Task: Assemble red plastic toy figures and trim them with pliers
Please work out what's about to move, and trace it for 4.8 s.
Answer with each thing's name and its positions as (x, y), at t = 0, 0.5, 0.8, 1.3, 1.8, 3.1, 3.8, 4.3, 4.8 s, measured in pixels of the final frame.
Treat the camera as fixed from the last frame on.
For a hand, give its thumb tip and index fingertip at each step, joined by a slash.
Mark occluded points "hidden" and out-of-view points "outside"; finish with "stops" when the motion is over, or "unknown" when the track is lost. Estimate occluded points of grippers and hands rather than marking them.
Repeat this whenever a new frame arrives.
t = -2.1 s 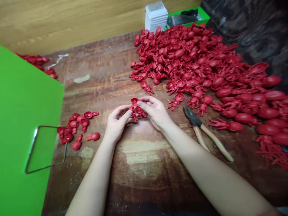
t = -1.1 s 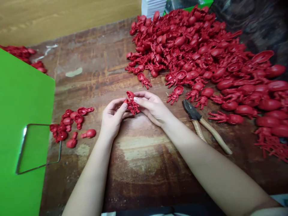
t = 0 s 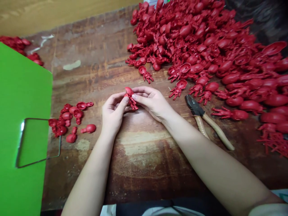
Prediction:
left hand: (129, 97)/(127, 94) (128, 97)/(126, 93) (123, 95)/(121, 92) (123, 95)/(121, 93) (124, 95)/(121, 93) (122, 95)/(121, 93) (121, 95)/(123, 91) (127, 97)/(126, 93) (128, 97)/(126, 93)

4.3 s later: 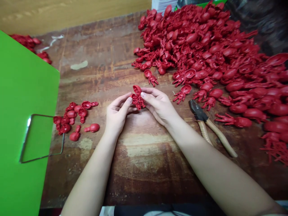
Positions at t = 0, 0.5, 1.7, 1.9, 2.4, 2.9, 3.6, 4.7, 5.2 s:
red plastic toy figure: (137, 98) (137, 98) (136, 99) (133, 100) (133, 99) (130, 98) (131, 100) (133, 106) (135, 110)
left hand: (133, 99)/(132, 94) (135, 98)/(132, 94) (131, 97)/(129, 94) (129, 96)/(127, 93) (129, 96)/(126, 93) (128, 97)/(123, 99) (125, 95)/(124, 93) (129, 99)/(130, 118) (130, 102)/(129, 118)
right hand: (141, 94)/(140, 90) (141, 95)/(140, 91) (137, 99)/(137, 91) (136, 101)/(135, 92) (135, 101)/(133, 92) (129, 107)/(128, 94) (132, 106)/(130, 99) (133, 100)/(139, 109) (132, 101)/(139, 120)

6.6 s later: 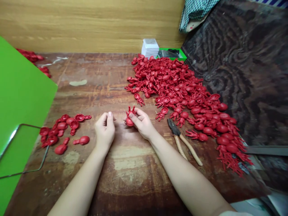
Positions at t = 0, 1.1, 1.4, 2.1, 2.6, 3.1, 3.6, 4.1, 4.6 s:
red plastic toy figure: (130, 118) (115, 119) (111, 120) hidden hidden hidden hidden hidden hidden
left hand: (111, 113)/(115, 123) (114, 113)/(119, 113) (107, 111)/(115, 116) unknown
right hand: (130, 114)/(129, 115) (189, 141)/(186, 138) (180, 142)/(178, 144) unknown

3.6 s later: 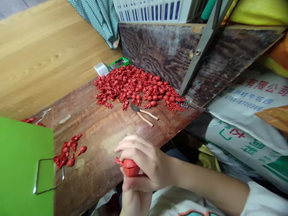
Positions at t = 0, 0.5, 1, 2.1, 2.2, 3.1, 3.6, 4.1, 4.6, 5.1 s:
red plastic toy figure: (129, 167) (139, 182) (141, 176) (143, 176) (144, 176) (150, 169) (151, 169) (151, 170) (152, 170) (152, 175)
left hand: (125, 170)/(133, 153) (132, 190)/(124, 150) (141, 177)/(142, 178) (150, 181)/(152, 174) (150, 179)/(155, 177) (154, 173)/(160, 179) (156, 175)/(161, 179) (156, 176)/(160, 178) (157, 176)/(159, 174) (156, 182)/(159, 185)
right hand: (118, 201)/(119, 164) outside/(123, 182) (133, 215)/(124, 182) (144, 198)/(133, 169) (148, 172)/(144, 166) (146, 167)/(147, 176) (147, 167)/(153, 178) (146, 166)/(152, 176) (148, 166)/(152, 176) (145, 175)/(142, 171)

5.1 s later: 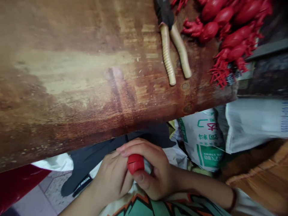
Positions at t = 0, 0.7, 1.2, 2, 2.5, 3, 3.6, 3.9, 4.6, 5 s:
red plastic toy figure: (135, 164) (159, 208) outside (133, 172) (124, 172) outside outside hidden hidden hidden
pliers with beige handles: (170, 31) (170, 31) (170, 31) (170, 31) (170, 31) (163, 42) (181, 137) (150, 188) (148, 207) (137, 210)
left hand: (134, 165)/(136, 169) (152, 202)/(145, 209) unknown
right hand: (133, 186)/(121, 161) outside/(168, 205) outside/(133, 214) (123, 184)/(145, 170) (111, 190)/(135, 174) (169, 52)/(168, 51) (166, 148)/(163, 131) outside/(149, 172) outside/(142, 187) outside/(129, 179)

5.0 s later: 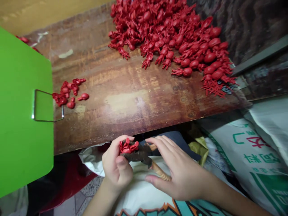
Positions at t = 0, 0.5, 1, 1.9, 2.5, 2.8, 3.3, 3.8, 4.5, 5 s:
red plastic toy figure: (128, 147) (125, 147) (97, 163) hidden hidden hidden hidden hidden hidden hidden
pliers with beige handles: (151, 157) (148, 161) (149, 149) (161, 85) (162, 82) stops
red toy half shell: (84, 97) (84, 97) (84, 97) (89, 79) (93, 66) (96, 66) (97, 65) (97, 64) (98, 65) (99, 68)
red toy half with limbs: (124, 53) (124, 53) (124, 53) (124, 53) (114, 56) (104, 63) (100, 64) (102, 65) (102, 66) (100, 68)
left hand: (121, 157)/(132, 139) (116, 149)/(130, 138) (97, 161)/(100, 165) (83, 92)/(82, 94) (83, 58)/(88, 59) (90, 60)/(91, 59) (95, 62)/(94, 60) (95, 61)/(93, 59) (94, 61)/(94, 58) (95, 63)/(96, 61)
right hand: (149, 179)/(147, 144) (149, 177)/(146, 165) (148, 152)/(148, 140) (161, 89)/(164, 85) (104, 56)/(108, 55) (96, 55)/(100, 59) (93, 59)/(95, 57) (95, 57)/(96, 58) (96, 60)/(97, 59) (94, 67)/(94, 60)

